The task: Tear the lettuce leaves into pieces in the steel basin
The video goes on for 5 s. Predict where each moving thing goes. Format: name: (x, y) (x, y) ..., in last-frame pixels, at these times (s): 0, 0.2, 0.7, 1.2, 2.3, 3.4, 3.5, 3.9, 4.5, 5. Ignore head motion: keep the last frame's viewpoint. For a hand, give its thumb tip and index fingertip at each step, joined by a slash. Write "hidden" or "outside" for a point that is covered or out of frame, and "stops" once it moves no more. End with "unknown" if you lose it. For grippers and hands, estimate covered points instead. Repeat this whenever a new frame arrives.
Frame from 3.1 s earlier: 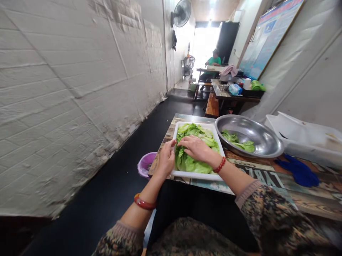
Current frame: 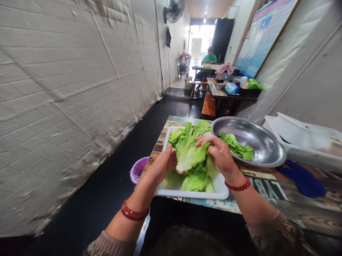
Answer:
broad ruffled lettuce leaf: (190, 148) (186, 149) (190, 143) (236, 136) (236, 144) stops
light green lettuce leaf: hidden hidden hidden hidden hidden hidden hidden hidden (201, 138) (191, 154)
left hand: (174, 145)/(183, 153) (186, 159)/(184, 149) (185, 157)/(181, 147) (171, 145)/(170, 141) (174, 148)/(175, 142) (128, 150)/(126, 149) (134, 155)/(131, 155) (146, 137)/(147, 134) (181, 144)/(182, 141) (185, 148)/(182, 139)
right hand: (204, 146)/(201, 147) (200, 165)/(196, 167) (196, 149)/(197, 148) (244, 129)/(253, 123) (193, 136)/(194, 139) (188, 143)/(188, 140) (188, 143)/(188, 140) (202, 130)/(200, 129) (198, 134)/(199, 135) (189, 143)/(188, 143)

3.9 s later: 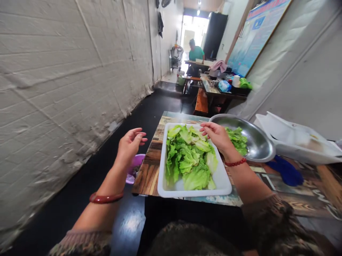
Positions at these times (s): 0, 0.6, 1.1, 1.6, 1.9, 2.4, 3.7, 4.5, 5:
light green lettuce leaf: hidden (201, 135) (193, 151) (188, 143) (184, 143) (179, 146) hidden (228, 128) (233, 137)
left hand: (142, 135)/(142, 131) (182, 141)/(183, 139) (188, 145)/(183, 136) (184, 143)/(181, 139) (187, 146)/(184, 141) (189, 149)/(184, 149) unknown
right hand: (202, 127)/(199, 126) (199, 131)/(199, 132) (192, 140)/(190, 140) (196, 135)/(195, 135) (193, 138)/(193, 137) (186, 150)/(178, 144) (133, 130)/(125, 124) (226, 131)/(223, 120) (190, 141)/(190, 136)

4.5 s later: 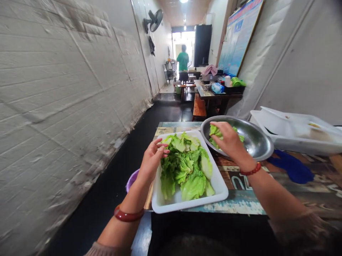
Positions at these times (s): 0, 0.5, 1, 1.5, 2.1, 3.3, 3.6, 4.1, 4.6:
light green lettuce leaf: (216, 132) (224, 141) (224, 141) hidden hidden hidden hidden hidden hidden
bunch of green lettuce leaves: (179, 146) (178, 145) (180, 146) (164, 152) (160, 152) (178, 149) (175, 147) (199, 144) (221, 140)
left hand: (168, 146)/(164, 139) (170, 150)/(168, 143) (170, 150)/(169, 144) (170, 150)/(169, 147) (165, 148)/(161, 145) (177, 152)/(178, 144) (178, 152)/(179, 147) (175, 149)/(176, 142) (164, 144)/(165, 144)
right hand: (213, 136)/(208, 125) (183, 150)/(183, 144) (188, 140)/(189, 143) (175, 154)/(171, 152) (172, 180)/(174, 157) (181, 152)/(183, 150) (180, 144)/(180, 144) unknown

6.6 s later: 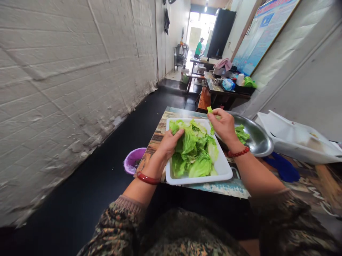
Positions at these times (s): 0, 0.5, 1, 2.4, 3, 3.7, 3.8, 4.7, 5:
green lettuce leaf: (185, 137) hidden hidden (236, 131) (236, 131) hidden hidden hidden hidden
thin lettuce scrap: (210, 112) (121, 122) hidden hidden hidden hidden hidden hidden hidden
large crinkled lettuce leaf: hidden hidden hidden (182, 155) (189, 138) (189, 147) (190, 150) (196, 144) (186, 141)
right hand: (207, 113)/(208, 118) (119, 124)/(123, 122) (175, 125)/(173, 116) (184, 151)/(179, 152) (197, 134)/(197, 135) (193, 140)/(204, 144) (196, 127)/(194, 128) (211, 112)/(205, 118) (231, 123)/(229, 120)

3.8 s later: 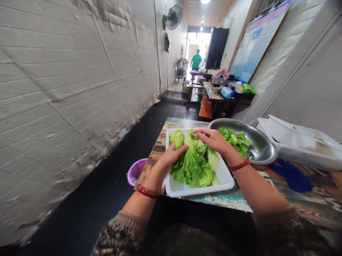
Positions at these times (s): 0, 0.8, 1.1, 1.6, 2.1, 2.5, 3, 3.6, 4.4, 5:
large crinkled lettuce leaf: (188, 160) (194, 154) (184, 152) (186, 151) (190, 144) hidden hidden hidden hidden hidden
pale lettuce piece: hidden hidden hidden hidden (249, 129) (265, 137) (191, 138) hidden hidden hidden
left hand: (191, 147)/(191, 147) (192, 145)/(189, 148) (182, 139)/(179, 137) (184, 140)/(181, 137) (186, 132)/(183, 129) (245, 126)/(243, 113) (200, 140)/(197, 139) (134, 164)/(131, 162) (176, 150)/(179, 145) (189, 154)/(189, 157)
right hand: (193, 137)/(192, 138) (207, 122)/(203, 128) (230, 131)/(228, 128) (229, 137)/(226, 134) (258, 124)/(250, 125) (278, 132)/(266, 132) (194, 136)/(190, 135) (193, 148)/(191, 145) (198, 153)/(198, 155) (192, 150)/(187, 146)

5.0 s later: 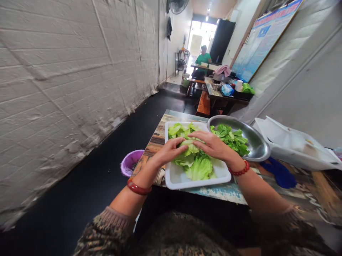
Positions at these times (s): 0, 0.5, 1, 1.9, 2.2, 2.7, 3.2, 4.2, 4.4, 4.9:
bunch of pale-stemmed lettuce leaves: (189, 146) (186, 149) (180, 143) (192, 148) (191, 147) (185, 148) (187, 150) (229, 137) stops
small lettuce stem piece: hidden hidden hidden hidden hidden hidden hidden (206, 126) (173, 134) (123, 146)
left hand: (190, 147)/(189, 150) (192, 144)/(183, 150) (181, 136)/(177, 136) (196, 149)/(197, 136) (194, 150)/(192, 145) (197, 146)/(194, 142) (203, 138)/(199, 140) (210, 127)/(210, 125) (188, 126)/(189, 122) (127, 145)/(123, 140)
right hand: (194, 143)/(188, 139) (188, 137)/(190, 143) (188, 169)/(188, 162) (195, 126)/(195, 132) (199, 126)/(195, 129) (188, 132)/(188, 136) (210, 119)/(209, 127) (209, 124)/(201, 120) (182, 134)/(174, 122) (189, 148)/(187, 132)

